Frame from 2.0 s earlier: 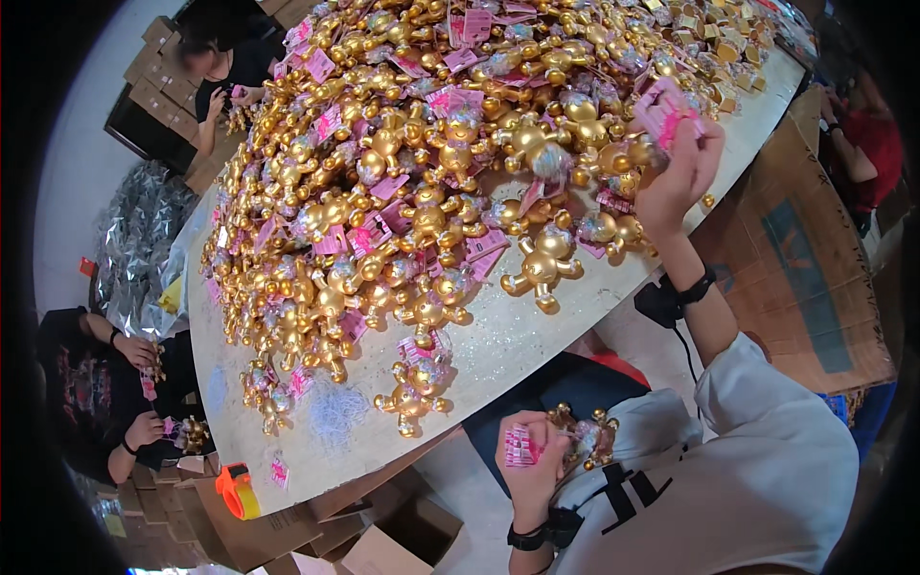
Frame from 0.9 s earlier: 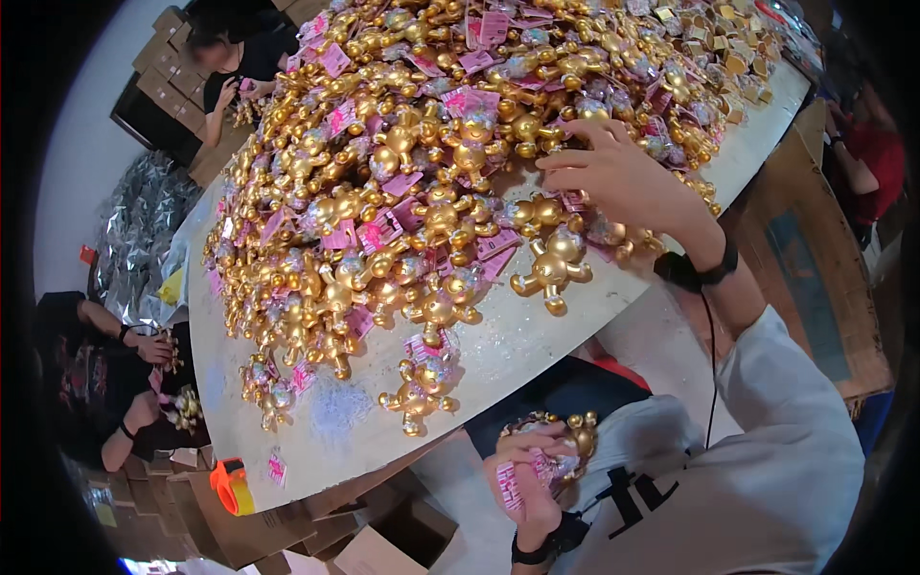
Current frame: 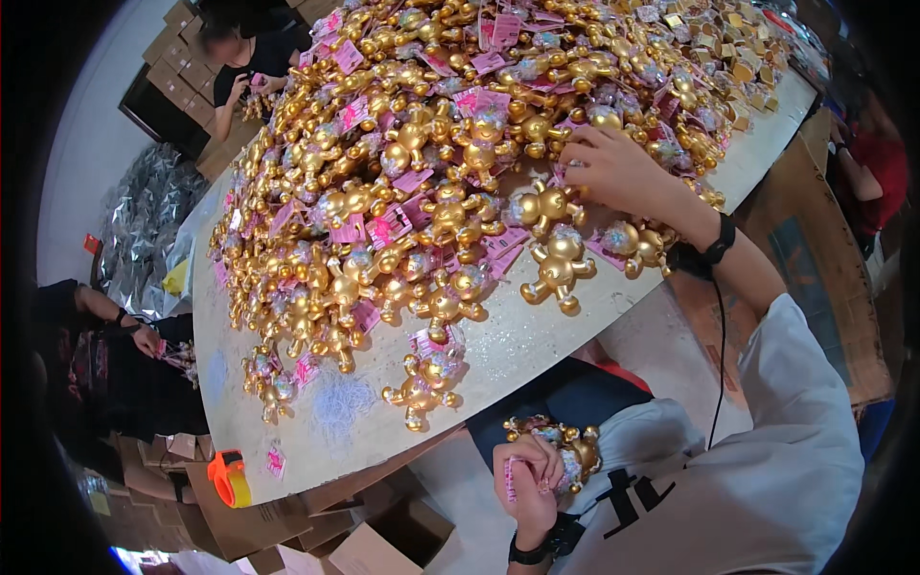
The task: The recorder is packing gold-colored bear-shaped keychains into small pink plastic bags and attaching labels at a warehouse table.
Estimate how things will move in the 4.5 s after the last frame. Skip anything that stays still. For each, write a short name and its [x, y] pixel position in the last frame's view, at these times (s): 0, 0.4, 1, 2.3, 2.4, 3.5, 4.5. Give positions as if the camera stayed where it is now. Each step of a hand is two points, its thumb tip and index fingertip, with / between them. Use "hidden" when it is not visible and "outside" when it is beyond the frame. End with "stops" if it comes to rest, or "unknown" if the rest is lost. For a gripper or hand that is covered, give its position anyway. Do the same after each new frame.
bunch of gold bear keychains with pink tags: [558, 454] [558, 451] [546, 464] [574, 461] [568, 464] [547, 454] [538, 459]
gold bear keychain with pink tag: [572, 161] [599, 145] hidden hidden hidden hidden hidden
gold bear keychain with pink tag: [540, 207] [540, 207] [540, 207] [556, 214] [552, 280] hidden hidden
left hand: [514, 463]/[536, 457] [540, 444]/[543, 444] [576, 503]/[574, 463] [555, 452]/[552, 467] [551, 458]/[543, 472] [590, 485]/[549, 448] [575, 469]/[530, 449]
right hand: [586, 189]/[580, 179] [662, 108]/[663, 103] [565, 492]/[569, 472] [565, 193]/[564, 177] [668, 294]/[677, 247] [582, 483]/[564, 485] [580, 493]/[571, 507]

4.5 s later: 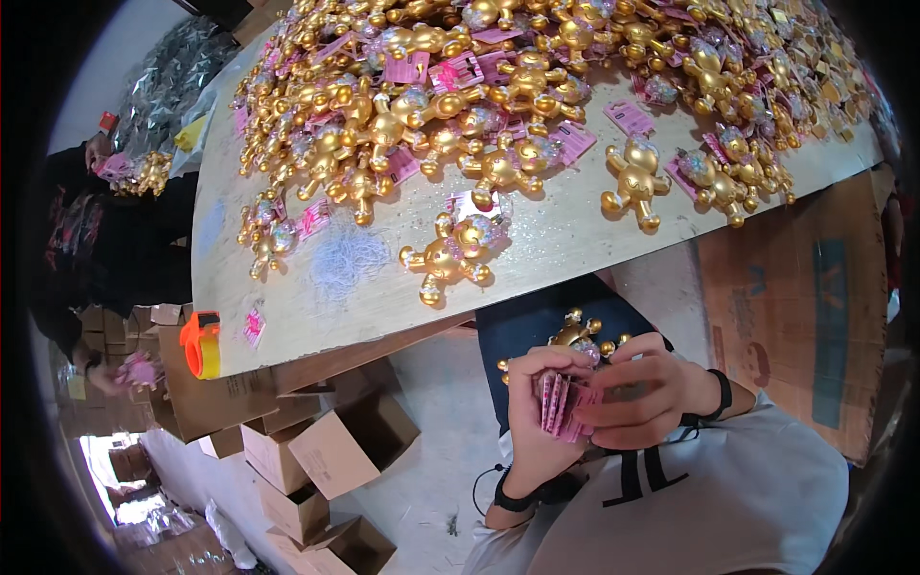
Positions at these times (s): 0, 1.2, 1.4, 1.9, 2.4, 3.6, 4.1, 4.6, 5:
bunch of gold bear keychains with pink tags: [569, 371] [541, 371] [541, 370] [558, 383] [562, 386] [572, 400] [606, 376] [593, 381] [599, 375]
thin clear plastic tie: hidden hidden hidden [360, 233] [361, 224] hidden [592, 335] [593, 326] [608, 316]
left hand: [604, 395]/[566, 356] [572, 394]/[560, 363] [575, 396]/[560, 360] [547, 395]/[561, 395] [573, 397]/[572, 397] [563, 370]/[554, 364] [577, 357]/[571, 373] [581, 358]/[581, 364] [613, 366]/[610, 366]
right hand: [603, 425]/[598, 438] [550, 416]/[498, 435] [557, 415]/[504, 440] [420, 207]/[396, 199] [373, 218]/[363, 214] [607, 378]/[584, 359] [729, 281]/[713, 282] [637, 360]/[617, 380] [620, 327]/[596, 333]

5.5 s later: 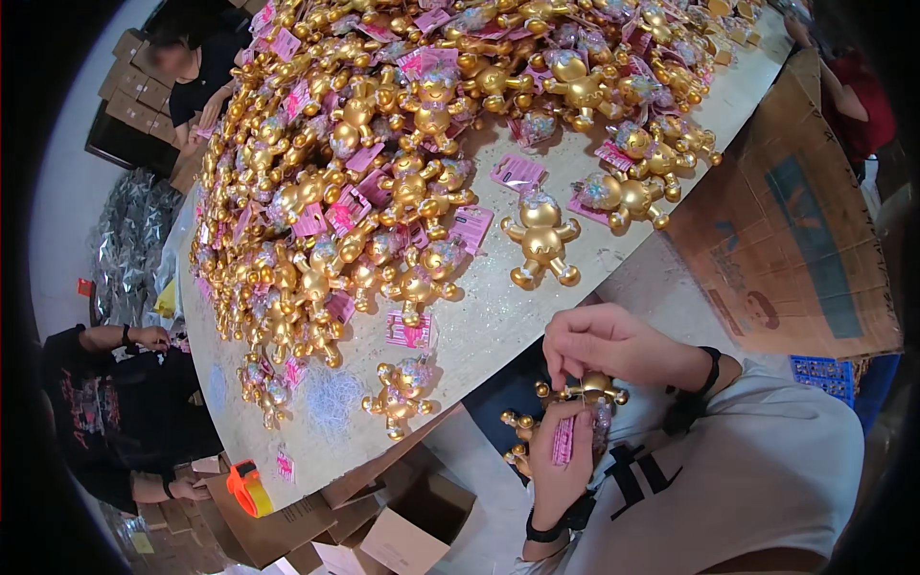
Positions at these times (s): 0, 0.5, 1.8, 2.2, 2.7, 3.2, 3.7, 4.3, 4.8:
bunch of gold bear keychains with pink tags: [572, 420] [559, 434] [555, 432] [557, 433] [565, 429] [563, 432] [561, 431] [558, 432] [554, 436]
thin clear plastic tie: [569, 382] [556, 397] hidden hidden hidden hidden hidden [607, 386] [611, 391]
left hand: [587, 415]/[586, 413] [481, 410]/[525, 404] [512, 429]/[561, 401] [530, 404]/[556, 389] [532, 406]/[555, 421] [531, 409]/[557, 423] [537, 411]/[552, 413] [543, 422]/[550, 431] [549, 430]/[553, 437]
right hand: [559, 344]/[556, 369] [585, 447]/[605, 435] [570, 429]/[572, 416] [574, 428]/[579, 417] [581, 430]/[585, 424] [581, 431]/[582, 428] [579, 435]/[582, 423] [669, 305]/[665, 314] [679, 275]/[676, 285]

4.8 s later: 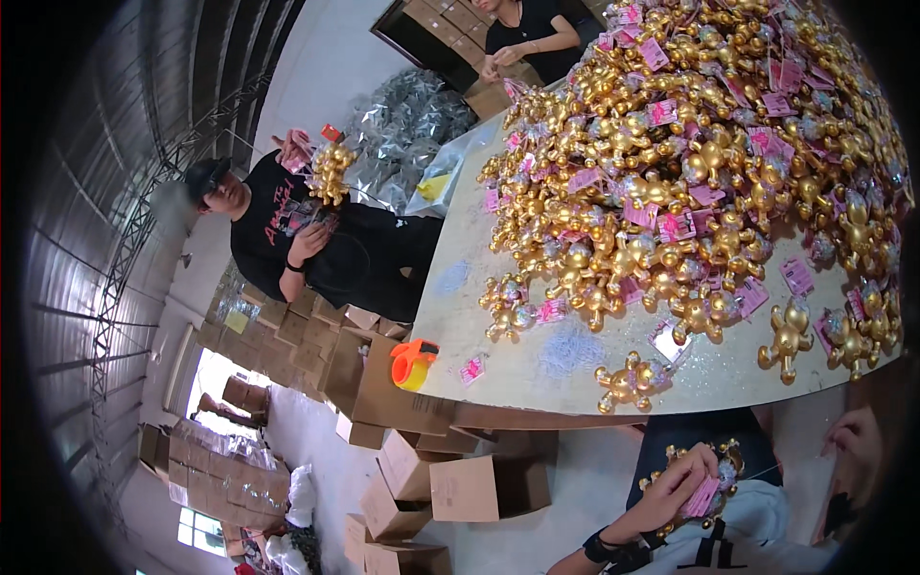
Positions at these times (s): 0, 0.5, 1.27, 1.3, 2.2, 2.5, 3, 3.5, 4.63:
bunch of gold bear keychains with pink tags: [701, 482] [701, 484] [692, 482] [692, 482] [687, 485] [676, 469] [693, 467] [684, 467] [680, 490]
left hand: [704, 474]/[699, 483] [726, 489]/[718, 491] [722, 478]/[718, 477] [721, 478]/[718, 478] [654, 518]/[675, 507] [705, 494]/[727, 460] [684, 520]/[703, 507] [662, 508]/[661, 499] [683, 515]/[690, 508]
right hand: [838, 434]/[831, 441] [802, 451]/[790, 445] [728, 491]/[727, 471] [727, 491]/[726, 470] [777, 470]/[757, 480] [685, 571]/[659, 567] [727, 514]/[715, 528] [716, 505]/[710, 518] [725, 485]/[714, 495]

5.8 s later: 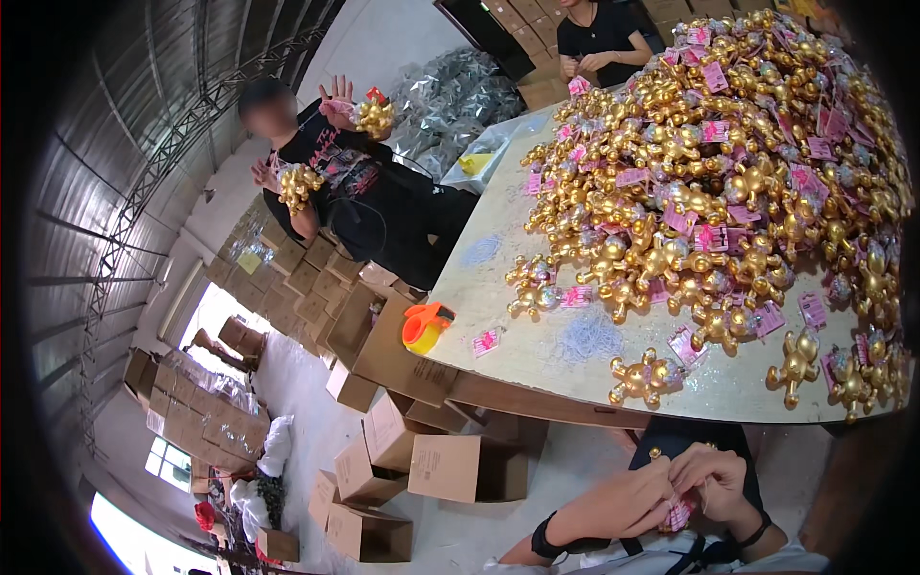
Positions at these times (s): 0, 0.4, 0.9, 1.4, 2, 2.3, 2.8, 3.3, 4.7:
bunch of gold bear keychains with pink tags: [676, 496] [685, 486] [678, 485] [683, 486] [686, 484] [686, 485] [682, 482] [625, 459] [329, 146]
left hand: [666, 507]/[663, 499] [663, 498]/[653, 492] [641, 491]/[642, 488] [640, 493]/[634, 502] [629, 504]/[626, 504] [612, 500]/[610, 499] [556, 511]/[560, 520] [319, 262]/[335, 285] [528, 236]/[521, 227]
right hand: [690, 476]/[676, 490] [661, 513]/[665, 500] [675, 512]/[672, 507] [684, 496]/[682, 495] [665, 509]/[661, 506] [682, 494]/[677, 490] [665, 507]/[657, 505] [725, 464]/[717, 429] [714, 475]/[700, 473]

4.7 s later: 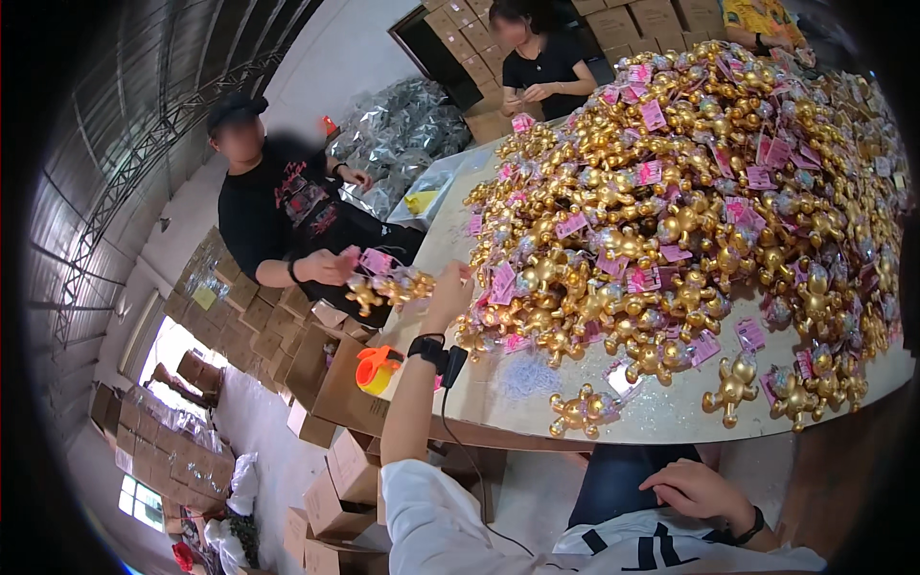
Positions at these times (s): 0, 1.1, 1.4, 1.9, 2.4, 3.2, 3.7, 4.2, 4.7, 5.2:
bunch of gold bear keychains with pink tags: [517, 299] [518, 298] [507, 283] [450, 245] [611, 556] [635, 506] [641, 497] [635, 493] [630, 484] [631, 501]
left hand: [471, 280]/[464, 271] [513, 262]/[505, 259] [469, 229]/[469, 235] [360, 143]/[374, 150] [609, 471]/[599, 467] [607, 440]/[616, 455] [596, 442]/[607, 452] [591, 457]/[603, 461] [571, 489]/[578, 486] [649, 488]/[635, 467]
right hand: [659, 492]/[645, 491] [649, 508]/[637, 506] [649, 507]/[638, 506] [647, 509]/[636, 508] [708, 540]/[712, 480] [625, 541]/[637, 505] [634, 511]/[636, 494] [636, 491]/[636, 486] [676, 466]/[678, 466] [668, 459]/[656, 457]

